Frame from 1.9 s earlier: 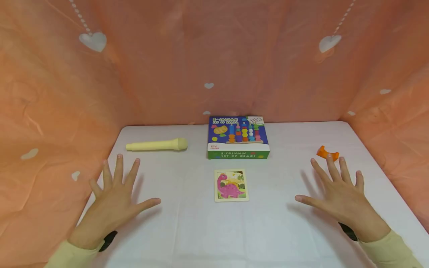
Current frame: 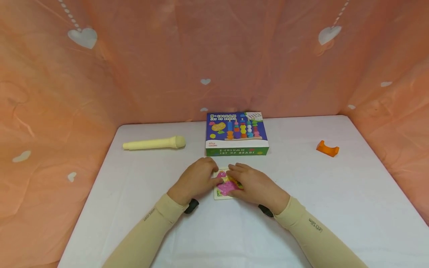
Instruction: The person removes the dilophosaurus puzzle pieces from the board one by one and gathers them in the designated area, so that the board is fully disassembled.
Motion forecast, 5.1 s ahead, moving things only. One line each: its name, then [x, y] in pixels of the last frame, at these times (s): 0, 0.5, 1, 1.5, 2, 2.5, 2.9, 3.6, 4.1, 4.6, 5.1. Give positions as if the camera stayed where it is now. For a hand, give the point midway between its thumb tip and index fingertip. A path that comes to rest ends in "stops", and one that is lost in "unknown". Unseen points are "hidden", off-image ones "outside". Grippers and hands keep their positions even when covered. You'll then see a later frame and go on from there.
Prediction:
puzzle piece with pink dinosaur head: [221, 175] [221, 175] [221, 175] [222, 174] [221, 174] [220, 173] [174, 172] [148, 177] stops
left hand: [217, 177] [218, 176] [218, 175] [220, 173] [219, 170] [214, 167] [170, 167] [144, 172] [149, 169] [218, 172] [226, 175]
right hand: [225, 184] [226, 185] [226, 184] [226, 184] [227, 183] [226, 184] [226, 184] [226, 184] [231, 180] stops

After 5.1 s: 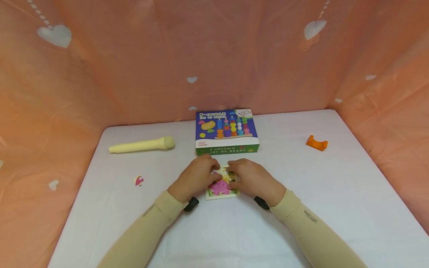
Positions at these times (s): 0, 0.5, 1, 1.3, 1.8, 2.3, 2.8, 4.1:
cream puzzle piece with pink spot: [222, 172] [222, 172] [222, 172] [221, 171] [221, 171] [222, 172] [222, 172] [156, 171]
left hand: [218, 175] [217, 174] [218, 174] [218, 174] [218, 173] [218, 169] [217, 169] [151, 169]

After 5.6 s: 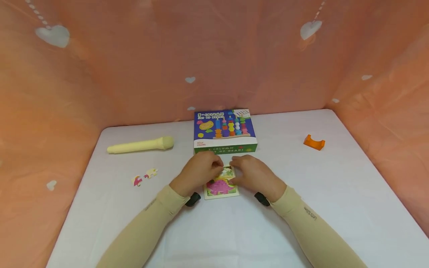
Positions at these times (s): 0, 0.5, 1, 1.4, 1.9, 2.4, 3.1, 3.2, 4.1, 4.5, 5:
puzzle piece with dark green corner: [228, 171] [228, 171] [228, 171] [228, 171] [228, 171] [227, 171] [177, 166] [172, 164] [164, 166] stops
left hand: [220, 169] [224, 171] [226, 172] [225, 169] [226, 167] [225, 166] [174, 161] [168, 160] [161, 161] [182, 170] [208, 180]
right hand: [227, 174] [227, 174] [227, 174] [227, 174] [227, 174] [226, 174] [227, 174] [227, 174] [228, 173] [222, 179] [219, 185]

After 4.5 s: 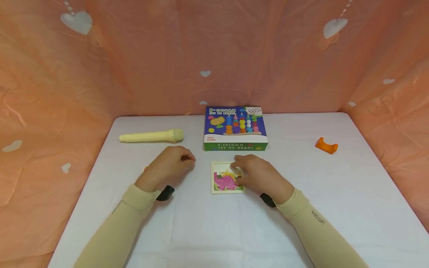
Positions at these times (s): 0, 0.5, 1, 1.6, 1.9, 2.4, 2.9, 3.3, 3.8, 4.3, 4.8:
pink and green puzzle piece: [219, 177] [219, 177] [219, 177] [219, 177] [219, 177] [221, 178] [220, 177] [219, 178] [219, 178] [219, 177] [206, 177]
left hand: [191, 164] [216, 176] [217, 178] [216, 178] [216, 178] [217, 176] [217, 174] [216, 173] [216, 173] [215, 172] [201, 172]

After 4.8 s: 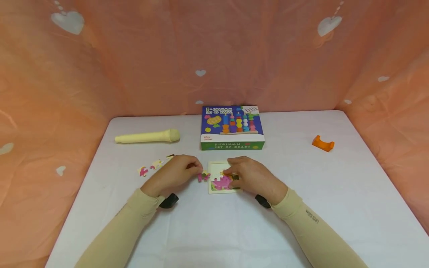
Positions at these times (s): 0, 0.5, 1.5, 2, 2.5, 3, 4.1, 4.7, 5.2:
pink and green puzzle piece: [203, 176] [152, 185] [147, 185] stops
left hand: [198, 172] [148, 181] [156, 173] [218, 173] [222, 177] [223, 175] [223, 171] [223, 169] [216, 166]

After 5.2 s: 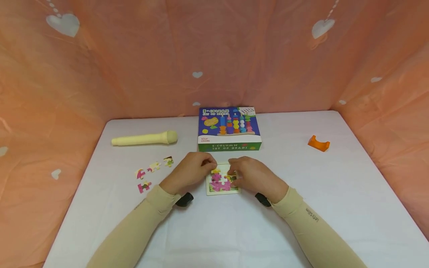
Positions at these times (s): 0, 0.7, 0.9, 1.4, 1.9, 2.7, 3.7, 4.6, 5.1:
pink and yellow puzzle piece: [216, 175] [158, 182] stops
left hand: [213, 167] [155, 174] [153, 175] [153, 172] [199, 170] [228, 177] [228, 176] stops

